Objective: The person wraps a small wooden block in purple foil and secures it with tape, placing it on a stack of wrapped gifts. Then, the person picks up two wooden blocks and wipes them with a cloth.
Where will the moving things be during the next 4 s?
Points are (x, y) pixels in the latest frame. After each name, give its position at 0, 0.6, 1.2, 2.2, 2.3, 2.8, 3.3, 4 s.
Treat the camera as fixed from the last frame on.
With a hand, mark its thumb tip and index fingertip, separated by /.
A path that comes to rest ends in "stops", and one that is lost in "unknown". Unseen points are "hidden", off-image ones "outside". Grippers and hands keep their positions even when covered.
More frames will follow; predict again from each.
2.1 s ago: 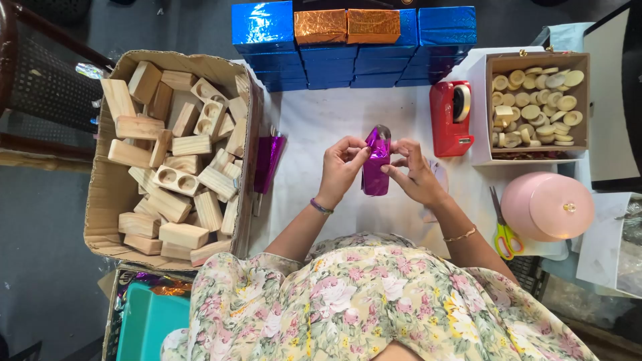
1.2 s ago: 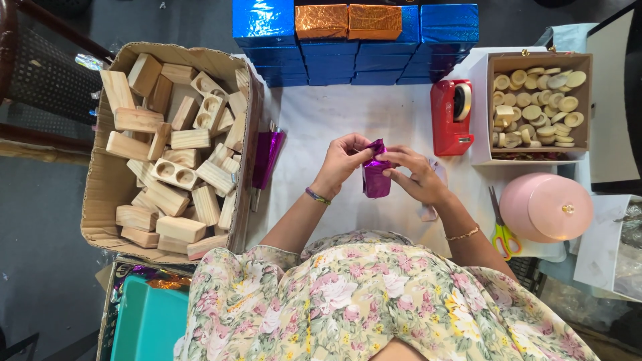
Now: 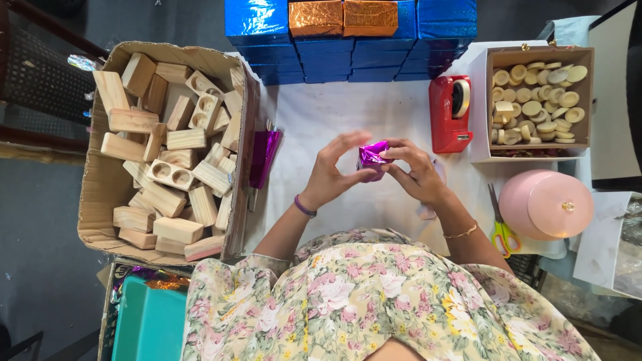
block wrapped in purple foil: (373, 160) (377, 150) (363, 150) (368, 155) (369, 154) (373, 153) (365, 148) (361, 147)
left hand: (373, 172)/(368, 138) (376, 168)/(384, 154) (364, 167)/(378, 157) (370, 171)/(382, 162) stops
right hand: (384, 168)/(383, 153) (387, 161)/(397, 144) (467, 136)/(471, 135) (462, 141)/(483, 130) (461, 143)/(481, 135) (455, 153)/(461, 149) (404, 169)/(417, 143) (401, 171)/(400, 168)

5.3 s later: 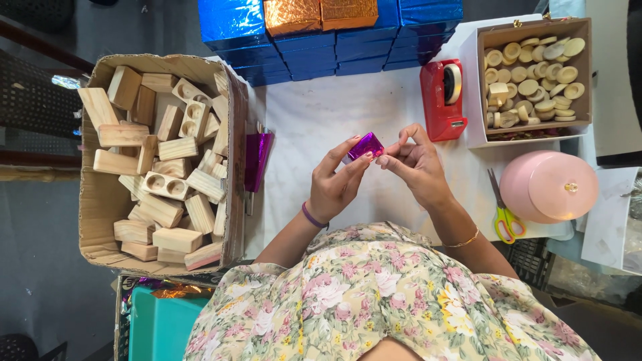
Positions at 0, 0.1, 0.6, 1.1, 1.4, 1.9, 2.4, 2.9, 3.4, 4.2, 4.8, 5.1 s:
block wrapped in purple foil: (365, 147) (367, 148) (368, 155) (360, 150) (377, 146) (357, 158) (357, 158) (355, 159) (356, 157) (356, 157) (354, 160) (354, 162)
left hand: (364, 164)/(369, 153) (364, 165)/(370, 152) (362, 161)/(355, 136) (338, 149)/(319, 125) (343, 164)/(331, 131) (346, 160)/(350, 138) (339, 159)/(330, 133) (353, 165)/(350, 154) (354, 162)/(351, 152) (349, 158)/(349, 154) stops
right hand: (384, 158)/(401, 144) (384, 157)/(401, 144) (382, 159)/(400, 155) (369, 173)/(372, 130) (374, 159)/(389, 112) (357, 167)/(362, 144) (354, 169)/(359, 149) (356, 168)/(356, 151) (358, 159)/(356, 150) (359, 162)/(359, 144) (360, 160)/(359, 153) (361, 161)/(358, 157)

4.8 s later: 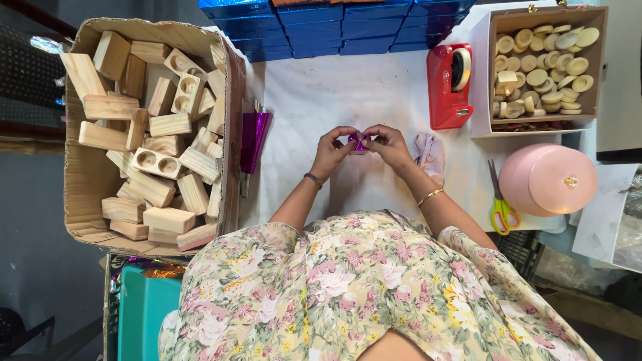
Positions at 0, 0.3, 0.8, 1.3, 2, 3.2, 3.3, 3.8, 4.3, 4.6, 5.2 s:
left hand: (355, 143)/(356, 133) (352, 143)/(356, 138) (353, 142)/(353, 130) (355, 143)/(354, 131) (352, 143)/(356, 138) (345, 154)/(354, 146) (344, 154)/(352, 147) (335, 161)/(353, 143) (341, 168)/(350, 148) (351, 133)/(347, 119) (358, 141)/(356, 131)
right hand: (365, 143)/(364, 136) (366, 145)/(363, 140) (371, 140)/(372, 124) (368, 138)/(368, 130) (371, 151)/(364, 140) (371, 145)/(366, 139) (370, 146)/(365, 139) (368, 146)/(366, 140) (369, 140)/(367, 133) (370, 144)/(368, 137) (385, 137)/(387, 121)

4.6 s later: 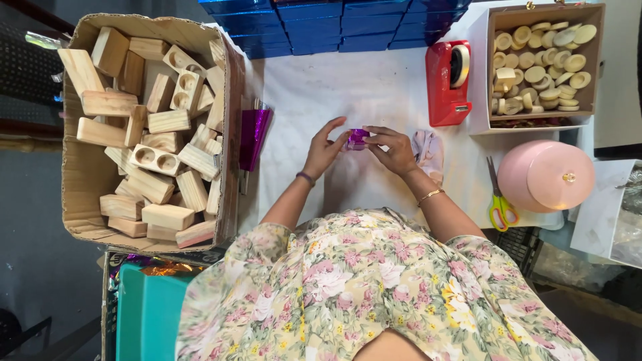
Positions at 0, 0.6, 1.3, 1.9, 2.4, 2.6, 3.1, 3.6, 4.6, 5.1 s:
left hand: (348, 134)/(345, 119) (355, 142)/(354, 131) (353, 142)/(354, 131) (355, 141)/(354, 130) (354, 136)/(351, 124) stops
right hand: (368, 144)/(365, 138) (383, 137)/(384, 122) (463, 98)/(466, 97) (463, 109)/(474, 104) (463, 112)/(466, 115) (460, 113)/(464, 115) (457, 129)/(456, 127) (412, 126)/(414, 125) (361, 125)/(369, 114) (367, 121)/(372, 115)

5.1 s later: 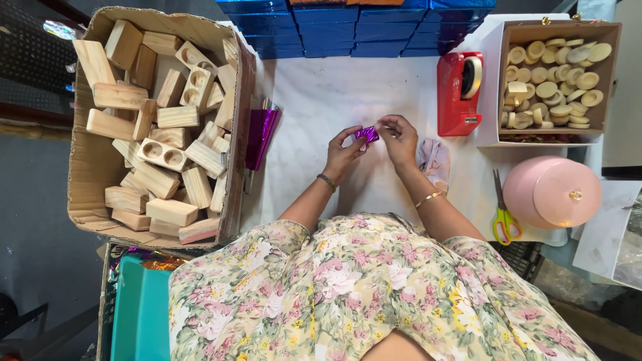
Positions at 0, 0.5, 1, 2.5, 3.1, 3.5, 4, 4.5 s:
block wrapped in purple foil: (367, 135) (368, 135) (367, 135) (365, 144) (351, 159) (391, 104) outside outside
left hand: (363, 139)/(362, 127) (364, 139)/(363, 127) (364, 139)/(363, 127) (360, 148)/(344, 119) (336, 168)/(329, 143) (330, 153)/(316, 138) (336, 165)/(322, 145) (337, 166)/(322, 147)
right hand: (376, 127)/(382, 121) (376, 140)/(384, 131) (373, 139)/(387, 135) (371, 154)/(378, 133) (365, 164)/(351, 143) (394, 119)/(402, 88) (465, 3)/outside (446, 3)/outside

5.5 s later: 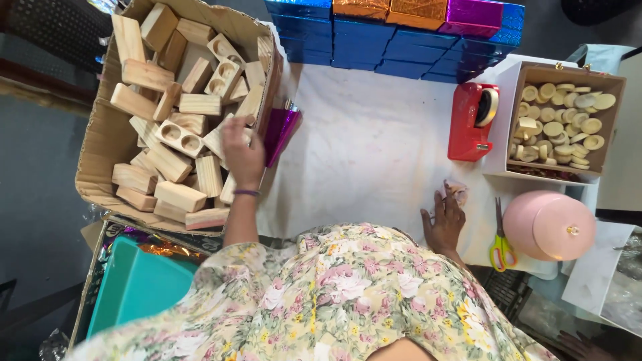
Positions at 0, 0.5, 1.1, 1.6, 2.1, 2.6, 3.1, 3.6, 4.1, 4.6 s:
pale pink cloth: (454, 195) (454, 195) (454, 195) (454, 195) (454, 195) (443, 198) (366, 179) (392, 192) (417, 185) (416, 186)
two-holed wooden block with swivel lid: (181, 138) (181, 138) (189, 140) (207, 138) (208, 113) (293, 140) (357, 173) (375, 179) (391, 171) (386, 169)
left hand: (253, 131)/(242, 117) (240, 151)/(215, 135) (223, 129)/(203, 118) (219, 147)/(207, 126) (220, 121)/(194, 115) (298, 129)/(294, 121) (354, 146)/(371, 141) (381, 161)/(385, 153) (392, 169)/(388, 146) (383, 158)/(385, 149)
right hand: (421, 212)/(436, 192) (437, 204)/(449, 187) (439, 202)/(449, 186) (437, 201)/(447, 184) (435, 201)/(446, 184) (448, 191)/(453, 184) (374, 170)/(373, 150) (395, 175)/(397, 163) (393, 170)/(394, 161) (384, 172)/(387, 167)

